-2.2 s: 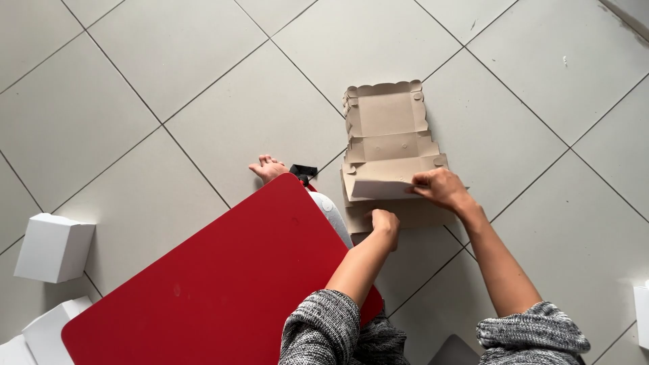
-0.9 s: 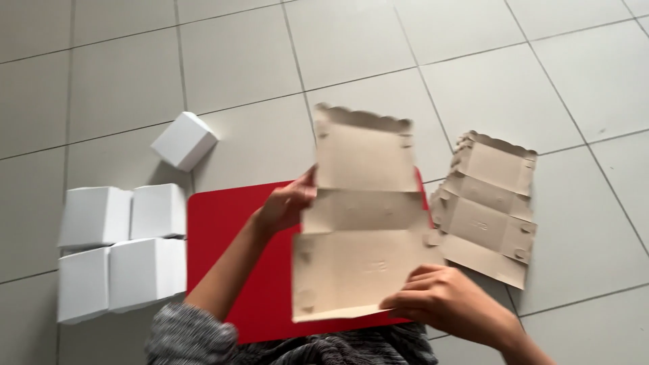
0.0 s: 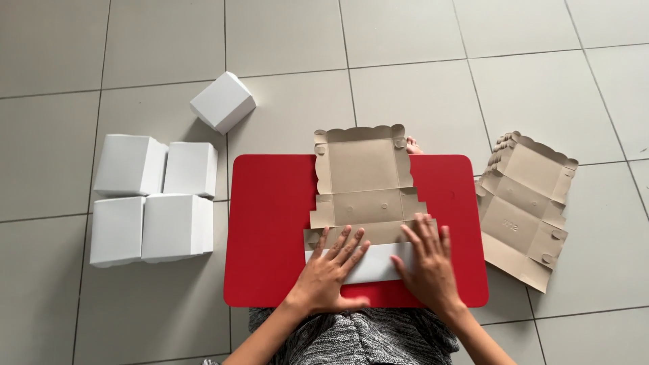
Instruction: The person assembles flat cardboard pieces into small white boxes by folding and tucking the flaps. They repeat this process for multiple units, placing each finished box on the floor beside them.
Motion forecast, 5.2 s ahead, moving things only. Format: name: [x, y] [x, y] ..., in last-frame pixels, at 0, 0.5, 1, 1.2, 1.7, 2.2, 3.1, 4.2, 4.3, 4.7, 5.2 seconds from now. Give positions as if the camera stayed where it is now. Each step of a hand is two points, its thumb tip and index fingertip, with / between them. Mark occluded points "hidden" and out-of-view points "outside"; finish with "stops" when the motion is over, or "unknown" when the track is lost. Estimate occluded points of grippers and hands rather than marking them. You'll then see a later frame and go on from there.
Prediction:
white and brown cardboard box blank: [367, 206] [367, 203] [361, 192] [361, 191] [356, 213] [358, 216] [361, 202] [361, 197] [363, 200] stops
left hand: [369, 302]/[371, 242] [372, 308]/[376, 246] [375, 293]/[374, 234] [356, 270]/[357, 234] [334, 300]/[334, 264] [317, 269]/[314, 261] [332, 217]/[320, 184] [328, 205]/[312, 175] [328, 205]/[312, 175] [341, 203]/[343, 173] [356, 197]/[352, 169]
right hand: [391, 258]/[402, 227] [388, 288]/[394, 250] [393, 261]/[391, 231] [400, 265]/[399, 232] [400, 289]/[398, 257] [424, 255]/[422, 248] [384, 211]/[393, 186] [357, 197]/[352, 159] [341, 180]/[354, 139] [343, 190]/[346, 166] [364, 184]/[366, 164]

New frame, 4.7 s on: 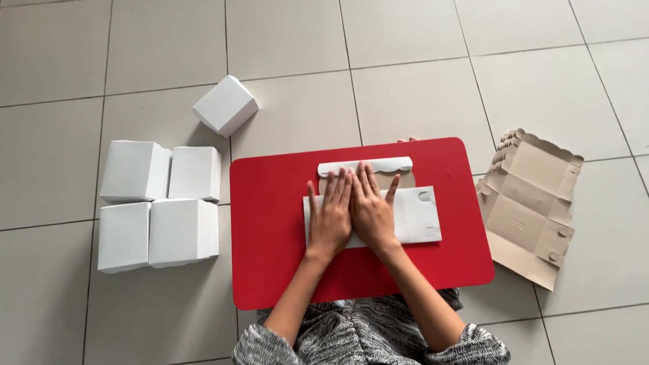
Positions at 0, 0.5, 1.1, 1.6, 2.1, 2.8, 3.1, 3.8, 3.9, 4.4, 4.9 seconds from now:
white and brown cardboard box blank: [369, 203] [371, 201] [369, 198] [371, 200] [368, 199] [379, 185] [374, 184] [345, 196] [342, 195] [335, 192] [341, 187]
left hand: [346, 205]/[348, 175] [361, 198]/[356, 171] [359, 195]/[354, 164] [346, 190]/[342, 161] [327, 180]/[317, 155] [340, 155]/[345, 151] [350, 182]/[345, 187] [374, 211]/[367, 217] [371, 214]/[368, 217] [370, 223]/[373, 211] [378, 231]/[383, 219]
right hand: [348, 192]/[350, 168] [369, 186]/[370, 165] [385, 177]/[384, 157] [390, 176]/[390, 155] [393, 180]/[395, 157] [411, 170]/[415, 157] [423, 180]/[429, 174] [390, 215]/[392, 216] [387, 217]/[390, 217] [383, 218]/[383, 228] [378, 220]/[392, 230]

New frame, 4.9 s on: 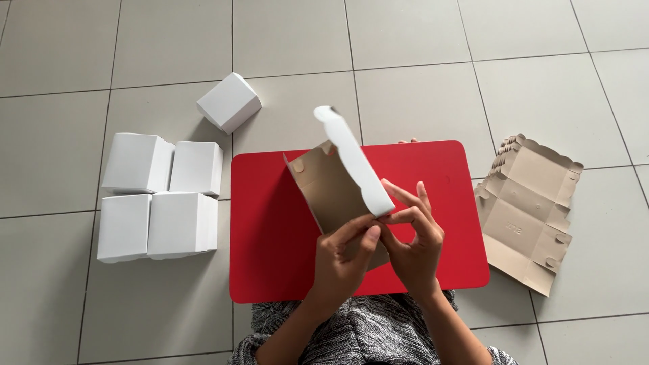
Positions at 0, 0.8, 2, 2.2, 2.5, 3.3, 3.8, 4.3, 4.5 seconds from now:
white and brown cardboard box blank: [340, 185] [356, 213] [344, 205] [342, 202] [342, 208] [365, 193] [362, 184] [360, 184] [349, 191]
left hand: [374, 228]/[380, 217] [301, 238]/[322, 238] [377, 263]/[377, 236] [376, 263]/[377, 237] [382, 260]/[383, 246] [358, 276]/[352, 232] [374, 240]/[379, 218] [361, 235]/[372, 217] [377, 232]/[369, 210]
right hand: [374, 218]/[388, 228] [434, 172]/[435, 172] [392, 237]/[391, 238] [391, 237]/[387, 235] [389, 241]/[386, 209] [383, 227]/[381, 212] [457, 177]/[466, 160] [443, 184]/[444, 153] [398, 223]/[417, 180]

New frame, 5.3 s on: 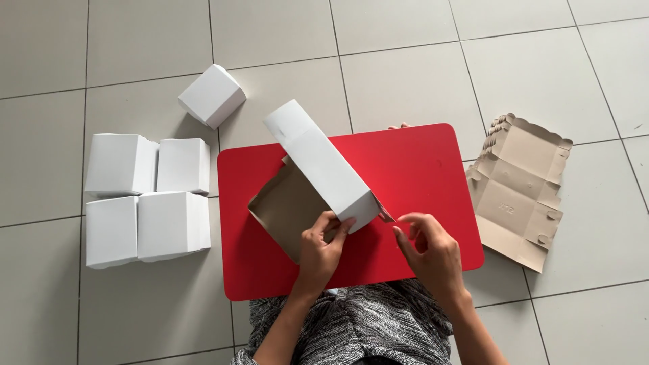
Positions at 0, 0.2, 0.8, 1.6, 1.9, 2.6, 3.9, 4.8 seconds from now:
white and brown cardboard box blank: [316, 185] [315, 184] [319, 188] [329, 193] [334, 189] [322, 184] [287, 202] [341, 223]
left hand: [352, 224]/[348, 223] [350, 224]/[347, 219] [355, 232]/[355, 230] [368, 241]/[369, 229] [368, 255]/[374, 213] [352, 221]/[355, 216] [344, 234]/[347, 224] [352, 276]/[375, 229]
right hand: [397, 231]/[404, 223] [392, 229]/[390, 230] [373, 236]/[373, 239] [374, 236]/[377, 237] [370, 229]/[389, 224] [373, 228]/[370, 228] [387, 227]/[384, 218] [389, 278]/[402, 211]

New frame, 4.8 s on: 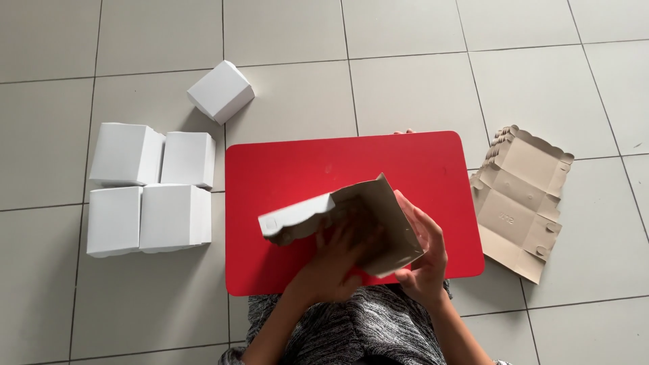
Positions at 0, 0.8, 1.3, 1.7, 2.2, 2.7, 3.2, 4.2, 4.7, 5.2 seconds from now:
left hand: [357, 275]/[382, 230] [362, 242]/[368, 250] [317, 187]/[348, 195] [338, 198]/[344, 206] [350, 208]/[356, 207] [356, 215]/[367, 210] [361, 213]/[371, 217] [387, 243]/[382, 225] [372, 230]/[372, 226] [374, 223]/[374, 223]
right hand: [399, 277]/[413, 211] [396, 229]/[411, 196] [401, 220]/[395, 204] [410, 207]/[401, 191] [371, 254]/[372, 208] [364, 230]/[373, 199] [368, 214]/[369, 208] [367, 220]/[360, 203] [374, 236]/[380, 211] [389, 221]/[396, 225]

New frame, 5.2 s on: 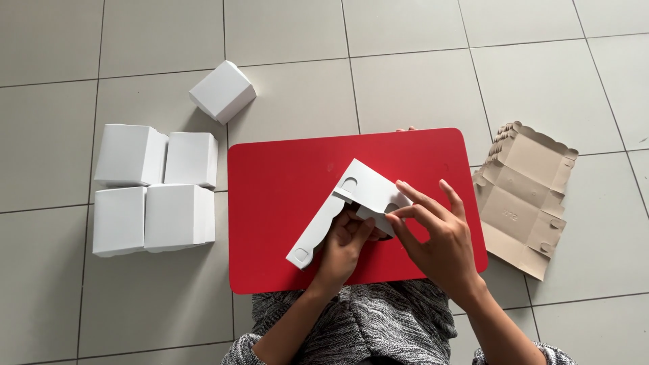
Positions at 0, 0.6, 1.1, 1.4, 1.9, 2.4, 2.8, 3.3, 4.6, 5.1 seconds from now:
white and brown cardboard box blank: [350, 208] [352, 203] [352, 204] [349, 205] [355, 195] [377, 250] [370, 245] [373, 252] [360, 221] [361, 219]
left hand: [374, 220]/[374, 220] [375, 218]/[372, 214] [376, 218]/[374, 216] [374, 219]/[375, 218] [359, 258]/[360, 221] [341, 256]/[335, 191] [337, 243]/[336, 204] [353, 234]/[342, 189] [335, 219]/[331, 181] [339, 218]/[324, 181]
right hand: [388, 217]/[395, 221] [390, 214]/[393, 219] [388, 218]/[388, 219] [382, 223]/[384, 224] [390, 222]/[394, 203] [401, 202]/[399, 194] [385, 226]/[396, 191] [384, 234]/[390, 195] [379, 266]/[363, 245] [381, 265]/[362, 230]

